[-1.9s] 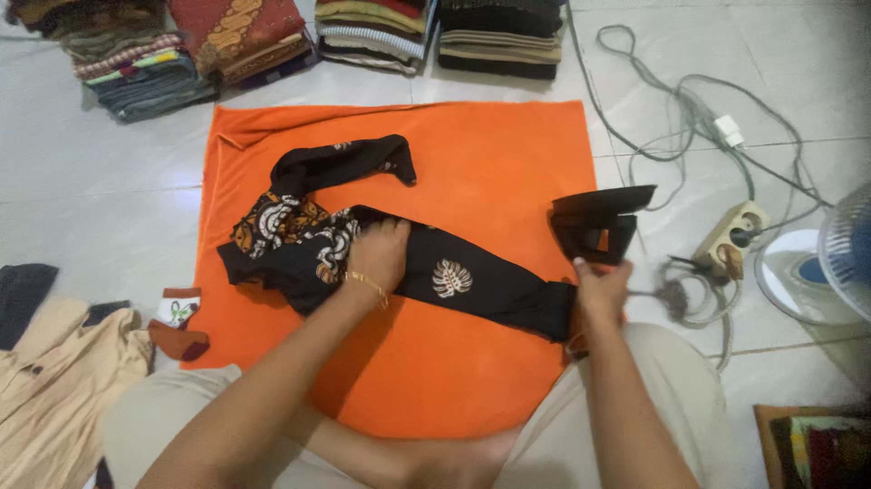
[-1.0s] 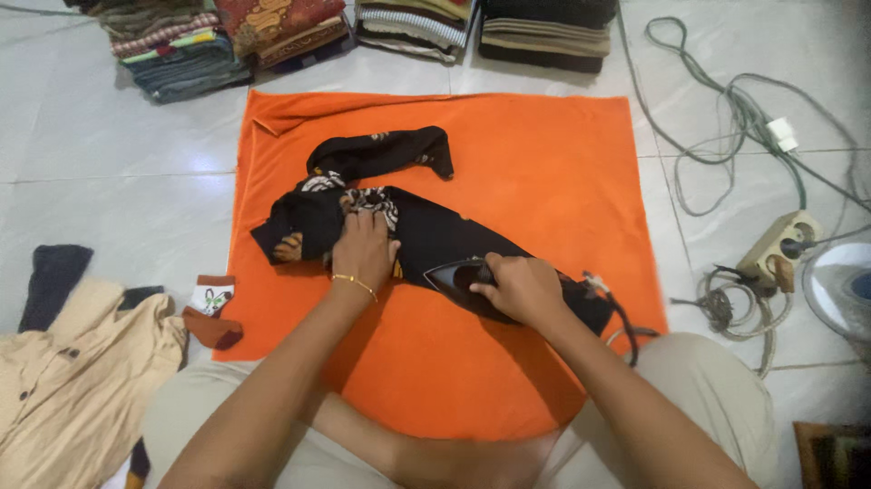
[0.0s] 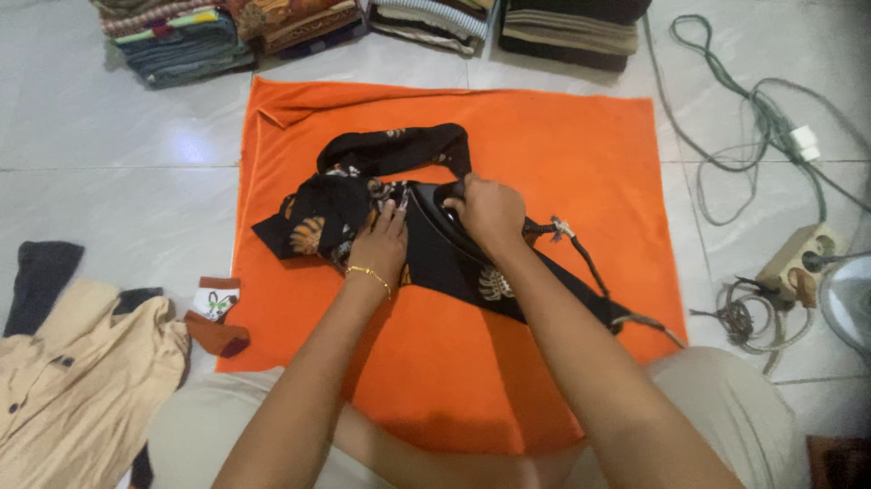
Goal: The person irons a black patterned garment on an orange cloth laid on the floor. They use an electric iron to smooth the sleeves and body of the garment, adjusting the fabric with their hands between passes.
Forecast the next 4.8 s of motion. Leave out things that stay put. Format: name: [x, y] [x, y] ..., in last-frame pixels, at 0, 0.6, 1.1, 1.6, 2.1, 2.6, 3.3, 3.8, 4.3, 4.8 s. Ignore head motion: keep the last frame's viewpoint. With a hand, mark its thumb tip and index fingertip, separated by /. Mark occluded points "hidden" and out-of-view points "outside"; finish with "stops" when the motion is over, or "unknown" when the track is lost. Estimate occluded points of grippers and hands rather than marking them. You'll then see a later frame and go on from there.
black electric iron: [456, 220] [463, 298] [544, 288] [549, 273] [598, 228] [601, 236] [586, 237] [541, 309] [552, 319] [535, 308]
black patterned batik shirt: [395, 224] [395, 224] [395, 224] [392, 224] [350, 218] [360, 225] stops
left hand: [389, 249]/[402, 220] [381, 264]/[399, 221] [385, 269]/[395, 218] [384, 266]/[390, 216] [341, 246]/[347, 201] [526, 334]/[540, 321] [529, 345]/[534, 337] [462, 302]/[458, 294] [459, 310]/[454, 309] [454, 318]/[452, 314]
right hand: [444, 204]/[476, 198] [450, 298]/[484, 291] [538, 274]/[568, 269] [546, 260]/[576, 254] [593, 247]/[600, 240] [560, 288]/[570, 284] [593, 229]/[603, 209] [537, 305]/[564, 292] [550, 331]/[573, 310] [527, 310]/[556, 293]

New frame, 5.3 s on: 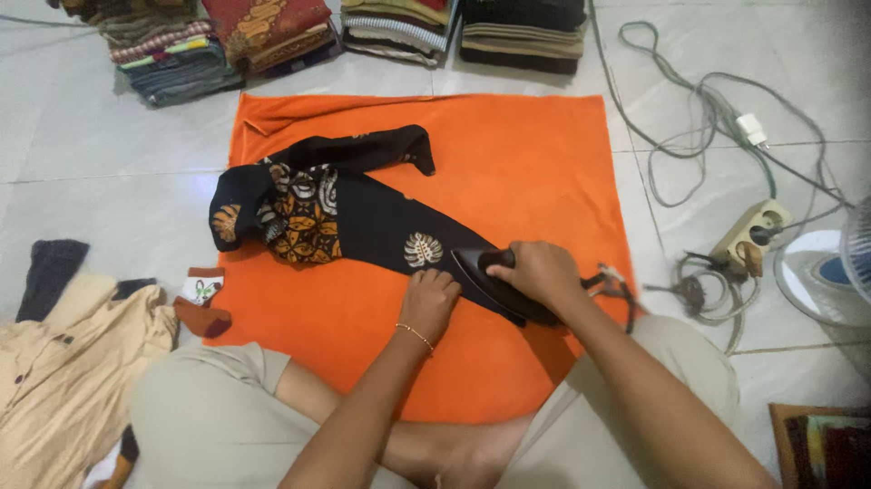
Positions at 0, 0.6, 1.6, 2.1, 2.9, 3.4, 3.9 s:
black electric iron: [506, 281] [520, 235] [567, 223] [556, 224] [461, 294] [458, 326] [413, 325]
black patterned batik shirt: [338, 215] [338, 215] [334, 217] [324, 248] [328, 247] [331, 245] [336, 240]
left hand: [452, 294]/[456, 291] [389, 232]/[399, 206] [254, 248]/[259, 247] [351, 292]/[363, 284] [338, 304]/[341, 258] [330, 306]/[337, 256] [319, 287]/[329, 255]
right hand: [490, 273]/[518, 263] [497, 219]/[531, 211] [522, 295]/[518, 287] [548, 208]/[568, 187] [449, 306]/[472, 287] [445, 337]/[469, 318] [392, 330]/[419, 312]

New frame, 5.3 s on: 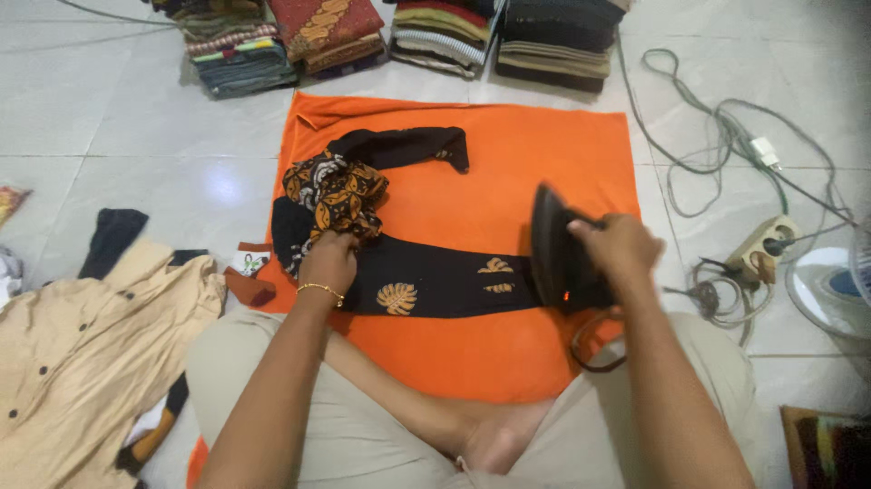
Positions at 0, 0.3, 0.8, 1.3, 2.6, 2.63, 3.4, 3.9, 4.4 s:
black electric iron: [569, 254] [616, 193] [607, 205] stops
black patterned batik shirt: [365, 234] [354, 232] [359, 236] [418, 237] [369, 215] [369, 215] [369, 217] [366, 224] [387, 218]
left hand: [347, 253]/[352, 245] [305, 229]/[287, 207] [342, 221]/[328, 216] [463, 314]/[473, 293] [269, 209]/[268, 194] [289, 215]/[289, 207] [338, 255]/[342, 248] [339, 262]/[349, 257] [372, 268]/[341, 249]
right hand: [574, 230]/[599, 240] [621, 205]/[626, 212] [610, 237]/[630, 241] [499, 198]/[495, 207] [532, 284]/[531, 274] [536, 283]/[538, 273] [585, 256]/[584, 262] [563, 280]/[572, 278] [607, 267]/[615, 272]

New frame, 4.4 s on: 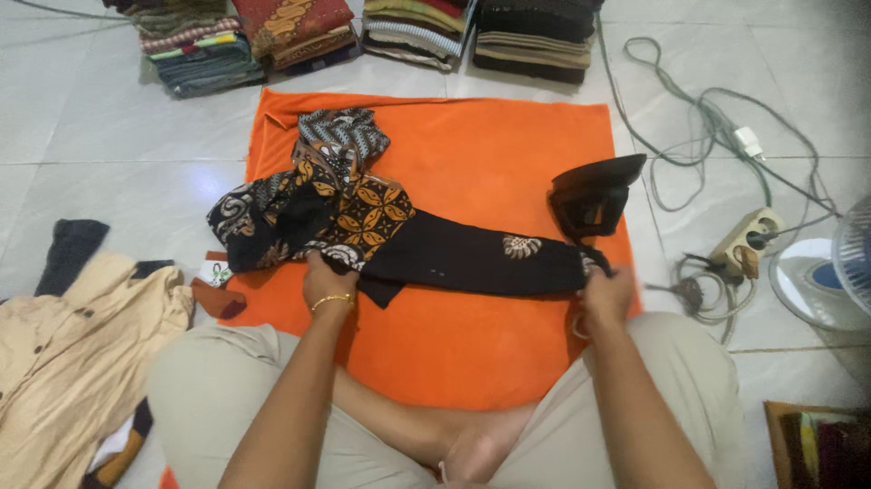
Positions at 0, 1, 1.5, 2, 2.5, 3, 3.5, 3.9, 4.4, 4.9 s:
black electric iron: [593, 197] [593, 197] [593, 197] [593, 197] [593, 197] [540, 179] [407, 278] [438, 252] [422, 265] [402, 283]
black patterned batik shirt: [365, 224] [360, 227] [361, 230] [360, 226] [360, 226] [351, 227] [347, 230] [343, 229] [344, 231] [352, 228]
left hand: [352, 275]/[319, 257] [359, 281]/[365, 274] [429, 261]/[430, 238] [487, 276]/[482, 240] [447, 262]/[437, 233] [323, 267]/[314, 270] [334, 271]/[307, 256] [320, 272]/[307, 259] [324, 275]/[303, 260] [328, 275]/[315, 261]
right hand: [594, 267]/[602, 272] [585, 260]/[592, 261] [573, 273]/[568, 257] [489, 284]/[488, 254] [570, 249]/[611, 249] [534, 194]/[548, 180] [398, 281]/[420, 262] [420, 236]/[447, 229] [406, 262]/[433, 249] [385, 289]/[412, 272]

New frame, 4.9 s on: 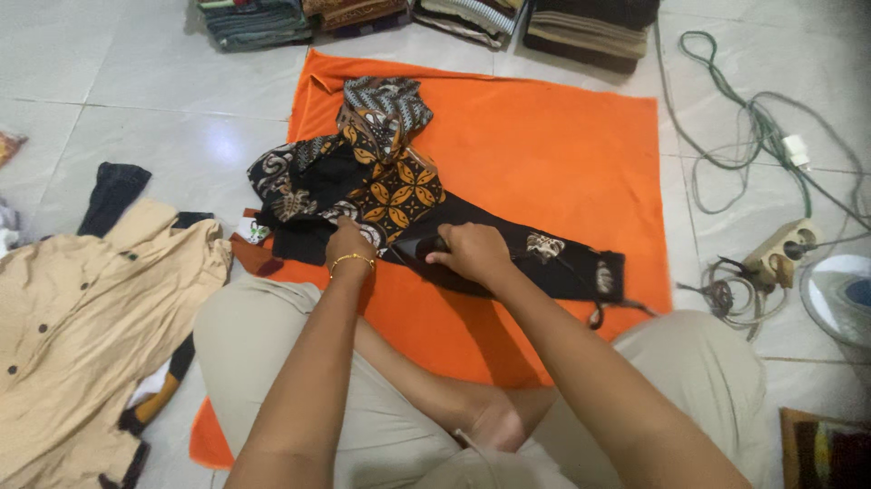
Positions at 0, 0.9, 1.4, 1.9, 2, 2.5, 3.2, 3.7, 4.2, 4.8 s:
black electric iron: [444, 258] [524, 244] [542, 284] [592, 266] [590, 269] [516, 234] [579, 264] [504, 247] [451, 258] [538, 273]
left hand: [365, 244]/[352, 228] [359, 242]/[351, 226] [360, 245]/[353, 230] [359, 241]/[356, 229] [377, 234]/[379, 224] [444, 266]/[414, 213] [440, 264]/[414, 215] [394, 206]/[397, 202] [373, 196]/[396, 196] [465, 264]/[462, 224]
right hand: [427, 263]/[455, 249] [505, 224]/[537, 221] [520, 276]/[548, 264] [574, 251]/[606, 245] [572, 259]/[600, 251] [495, 231]/[521, 220] [561, 256]/[593, 255] [485, 237]/[513, 232] [433, 262]/[459, 248] [520, 271]/[548, 256]

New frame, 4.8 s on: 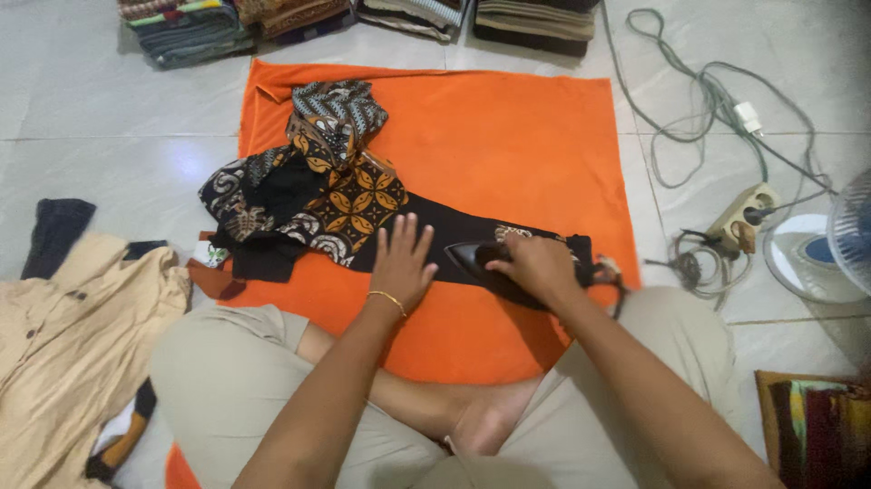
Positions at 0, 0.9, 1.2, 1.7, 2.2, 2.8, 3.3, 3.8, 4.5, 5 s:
black electric iron: [502, 269] [607, 171] [620, 172] [625, 189] [625, 189] [625, 189] [625, 189] [607, 141] [468, 240] [448, 214]
black patterned batik shirt: [350, 204] [350, 204] [350, 204] [350, 204] [353, 208] [360, 247] [380, 213] stops
left hand: [434, 265]/[427, 225] [468, 281]/[459, 241] [516, 297]/[517, 257] [454, 269]/[461, 250] [359, 250]/[364, 239] [319, 246]/[319, 221] [412, 167]/[418, 159] [399, 210]/[386, 182] [383, 203]/[380, 173] [385, 207]/[391, 168]
right hand: [488, 267]/[514, 250] [619, 160]/[641, 171] [625, 194]/[627, 197] [614, 230]/[642, 231] [548, 273]/[549, 267] [556, 290]/[546, 290] [594, 267]/[610, 257] [591, 176]/[605, 166] [460, 248]/[481, 225] [439, 211]/[466, 202]

